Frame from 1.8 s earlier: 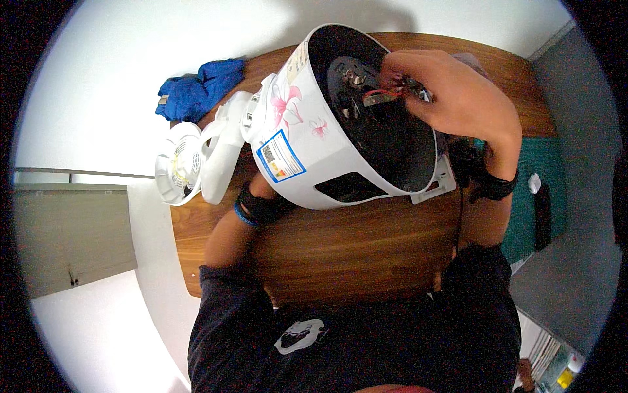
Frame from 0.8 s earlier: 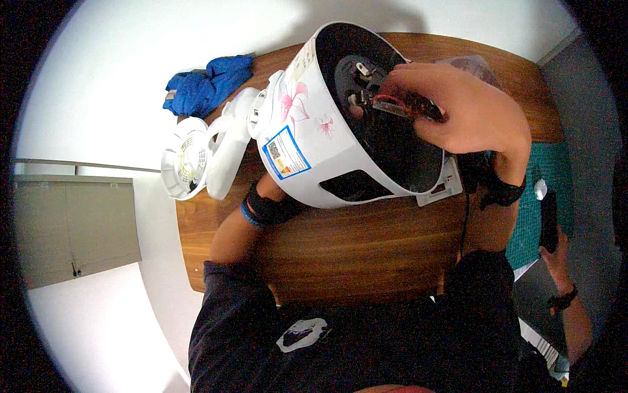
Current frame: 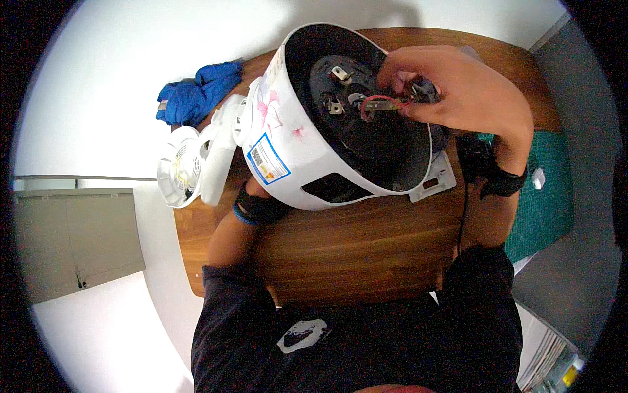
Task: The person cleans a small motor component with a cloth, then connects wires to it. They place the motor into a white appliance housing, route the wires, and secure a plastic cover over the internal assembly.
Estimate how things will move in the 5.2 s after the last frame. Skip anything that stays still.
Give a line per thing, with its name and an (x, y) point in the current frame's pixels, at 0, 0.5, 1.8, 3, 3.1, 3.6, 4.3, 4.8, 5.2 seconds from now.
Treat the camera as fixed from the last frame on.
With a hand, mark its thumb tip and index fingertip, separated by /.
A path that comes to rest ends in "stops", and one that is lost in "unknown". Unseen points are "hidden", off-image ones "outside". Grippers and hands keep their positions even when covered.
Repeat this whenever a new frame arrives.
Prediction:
white floral rice cooker housing: (326, 120) (323, 122) (313, 109) (301, 113) (305, 113) (306, 118) (295, 118) (285, 127) (281, 124)
dark round component with metal lever and red wires: (365, 101) (360, 106) (362, 99) (381, 114) (387, 117) hidden hidden (361, 141) (358, 129)
left hand: (304, 107)/(319, 84) (302, 109)/(316, 87) (273, 103)/(285, 82) (258, 120)/(271, 101) (257, 124)/(272, 105) (240, 133)/(260, 115) (226, 132)/(255, 113) (207, 141)/(247, 122) (267, 190)/(267, 151)
right hand: (408, 109)/(387, 82) (379, 151)/(322, 51) (373, 134)/(324, 41) (357, 155)/(343, 66) (359, 157)/(347, 71) (354, 149)/(347, 79) (359, 127)/(349, 74) (348, 160)/(342, 81) (344, 143)/(349, 101)

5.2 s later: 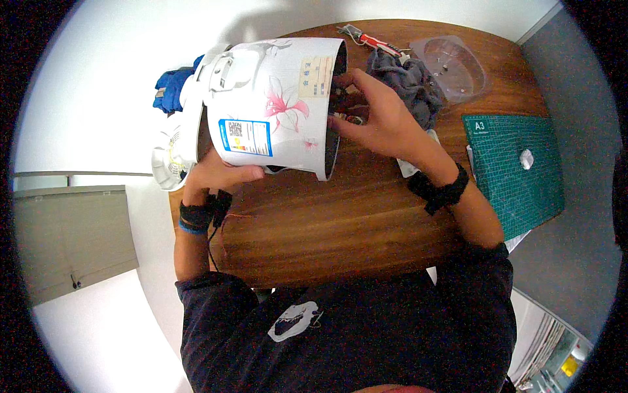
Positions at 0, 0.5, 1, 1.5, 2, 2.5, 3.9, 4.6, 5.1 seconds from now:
white floral rice cooker housing: (270, 103) (276, 87) (279, 68) (276, 53) (275, 53) (278, 52) (282, 64) (281, 62) (272, 64)
dark round component with metal lever and red wires: (341, 106) (336, 87) (328, 80) (309, 68) (296, 82) (301, 82) (295, 88) stops
left hand: (255, 168)/(256, 133) (238, 121)/(214, 151) (294, 111)/(313, 72) (279, 83)/(289, 70) (278, 80)/(280, 63) (287, 87)/(286, 75) (271, 84)/(280, 73) (259, 90)/(281, 70) (266, 100)/(245, 51)
right hand: (329, 119)/(333, 81) (320, 103)/(334, 72) (304, 96)/(320, 68) (291, 83)/(317, 55) (307, 79)/(312, 62) (320, 66)/(317, 58) (340, 121)/(332, 106) (340, 112)/(338, 96) (340, 117)/(341, 98)

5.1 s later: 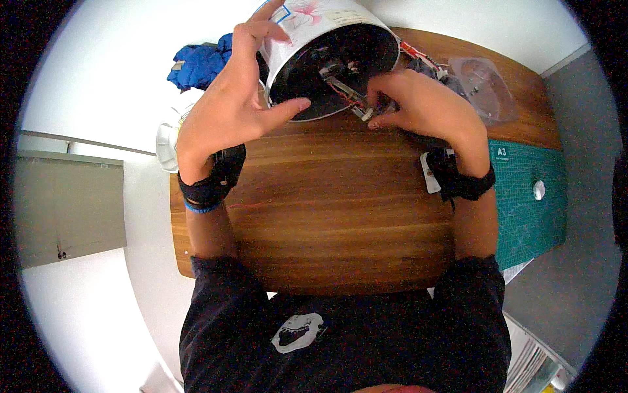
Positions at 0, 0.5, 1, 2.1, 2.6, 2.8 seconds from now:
white floral rice cooker housing: (324, 51) (324, 51) (324, 50) (324, 64) (318, 64) (316, 67)
left hand: (308, 89)/(298, 30) (297, 69)/(276, 15) (305, 86)/(284, 13) (308, 111)/(276, 27) (310, 105)/(279, 33) (312, 105)/(280, 27)
right hand: (374, 121)/(377, 101) (365, 118)/(373, 99) (350, 126)/(347, 93) (430, 162)/(419, 147) (416, 149)/(411, 141) (416, 147)/(410, 139)

